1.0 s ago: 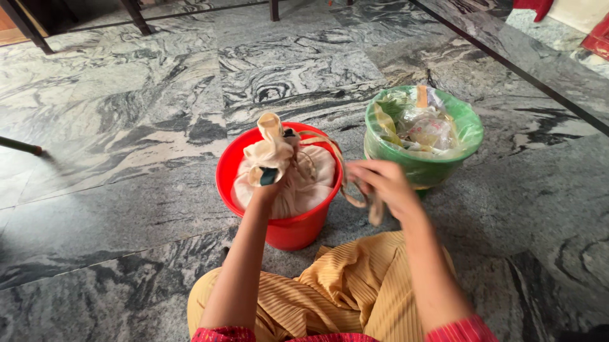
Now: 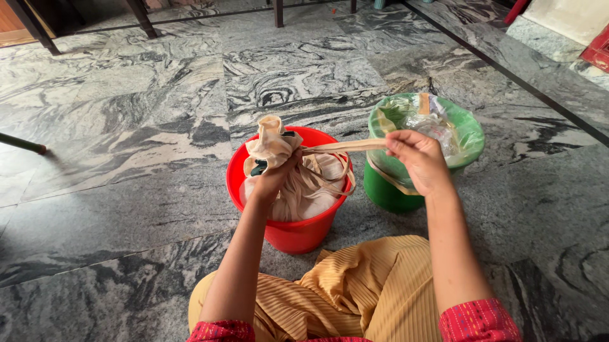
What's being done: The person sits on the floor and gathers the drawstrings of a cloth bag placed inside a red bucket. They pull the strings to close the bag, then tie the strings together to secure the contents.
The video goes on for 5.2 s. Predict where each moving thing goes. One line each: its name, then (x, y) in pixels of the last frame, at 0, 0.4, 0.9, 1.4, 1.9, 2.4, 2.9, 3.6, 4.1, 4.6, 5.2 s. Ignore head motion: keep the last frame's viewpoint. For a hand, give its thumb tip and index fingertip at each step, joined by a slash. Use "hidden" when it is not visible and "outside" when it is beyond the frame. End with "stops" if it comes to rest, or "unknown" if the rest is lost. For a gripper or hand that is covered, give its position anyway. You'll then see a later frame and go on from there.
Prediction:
cream cloth bag: (288, 174) (287, 174) (290, 173) (288, 174) (285, 173) (285, 170) (288, 173) (291, 163) (291, 165) (300, 163) (298, 160)
beige drawstring: (366, 145) (351, 171) (364, 152) (344, 156) (326, 160) (335, 234) (329, 241) stops
left hand: (298, 153)/(300, 151) (296, 151)/(297, 147) (303, 154)/(305, 150) (285, 142)/(290, 139) (290, 146)/(294, 140) (270, 132)/(277, 139) (288, 143)/(287, 138) (308, 140)/(308, 136) (290, 161)/(283, 158) (290, 161)/(295, 158) (272, 158)/(275, 168)
right hand: (393, 142)/(390, 136) (365, 169)/(363, 164) (401, 155)/(398, 156) unknown

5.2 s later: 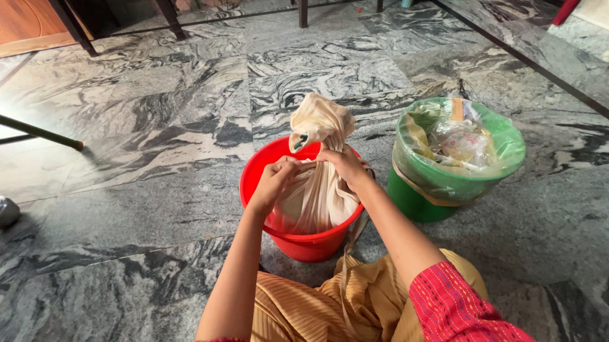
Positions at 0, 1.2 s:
beige drawstring: (347, 252) (307, 257)
left hand: (293, 166)/(295, 177) (322, 187)/(302, 175)

